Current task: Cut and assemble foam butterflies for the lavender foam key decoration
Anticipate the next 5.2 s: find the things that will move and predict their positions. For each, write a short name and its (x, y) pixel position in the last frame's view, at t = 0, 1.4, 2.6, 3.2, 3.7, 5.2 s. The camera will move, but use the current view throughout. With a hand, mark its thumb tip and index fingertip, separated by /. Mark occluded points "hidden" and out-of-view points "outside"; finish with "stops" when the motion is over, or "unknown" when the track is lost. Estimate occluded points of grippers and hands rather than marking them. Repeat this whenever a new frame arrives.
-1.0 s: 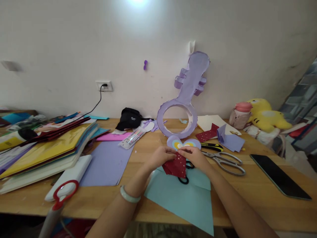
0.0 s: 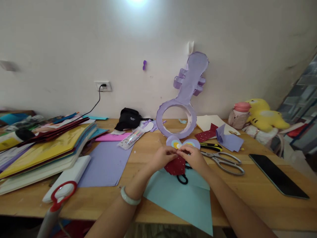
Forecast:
red glitter foam cutout: (175, 166) (172, 171) (169, 177) (169, 178) (170, 175) (172, 150)
left hand: (177, 156)/(180, 156) (177, 161)/(177, 158) (177, 169)/(176, 170) (174, 170)/(174, 169) (177, 166)/(173, 165) (173, 150)/(167, 139)
right hand: (177, 151)/(177, 154) (176, 155)/(181, 162) (173, 166)/(179, 167) (176, 166)/(182, 170) (179, 159)/(181, 164) (179, 153)/(183, 157)

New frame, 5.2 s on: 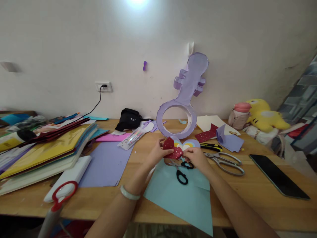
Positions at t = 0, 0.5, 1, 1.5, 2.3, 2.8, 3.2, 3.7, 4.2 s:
red glitter foam cutout: (172, 150) (171, 150) (174, 159) (173, 166) (173, 168) (172, 165) (170, 169) (170, 168) (168, 170)
left hand: (173, 150)/(167, 139) (173, 148)/(167, 137) (176, 151)/(179, 151) (180, 156)/(182, 157) (179, 155)/(179, 157) (179, 154)/(177, 153) (181, 158)/(174, 152) stops
right hand: (179, 153)/(183, 157) (175, 153)/(180, 159) (180, 148)/(180, 148) (178, 151)/(181, 156) (180, 153)/(179, 158) (178, 150)/(181, 154) (177, 154)/(181, 158) (178, 152)/(182, 158) (175, 158)/(181, 163)

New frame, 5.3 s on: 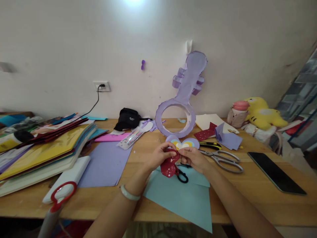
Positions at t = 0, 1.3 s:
red glitter foam cutout: (170, 164) (177, 163)

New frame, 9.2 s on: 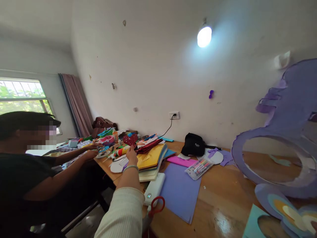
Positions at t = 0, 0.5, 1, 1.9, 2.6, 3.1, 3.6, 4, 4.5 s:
red glitter foam cutout: (130, 139) (258, 149) (315, 196) (261, 158) (266, 176) (277, 190) (281, 189) (282, 188) (274, 174)
left hand: (134, 142)/(135, 143) (245, 155)/(252, 165) outside (251, 151)/(249, 152) (249, 157)/(247, 157) (256, 166)/(257, 169) unknown

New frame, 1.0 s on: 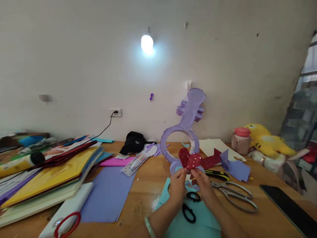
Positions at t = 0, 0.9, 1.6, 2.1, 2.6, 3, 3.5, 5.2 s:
red glitter foam cutout: (191, 160) (175, 144) (175, 154) (178, 161) (180, 160) (180, 159) (179, 151) (125, 140)
left hand: (189, 168)/(192, 176) (170, 141)/(169, 142) (168, 145)/(167, 146) (170, 151)/(171, 152) unknown
right hand: (189, 170)/(189, 175) (179, 139)/(182, 143) (180, 145)/(181, 151) (185, 156)/(181, 160) (185, 151)/(184, 155) (189, 150)/(187, 155) (186, 147)/(187, 153) (195, 141)/(195, 147)

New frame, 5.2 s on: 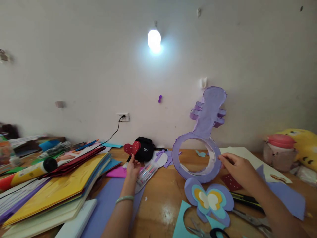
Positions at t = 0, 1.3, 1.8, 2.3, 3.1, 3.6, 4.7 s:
red glitter foam cutout: (132, 149) hidden (136, 159) (138, 162) stops
right hand: (220, 157)/(219, 164) (215, 162)/(215, 170) (213, 164)/(213, 173) (212, 166)/(211, 174) (209, 235)/(211, 234) (213, 207)/(208, 206) (211, 193)/(211, 197)

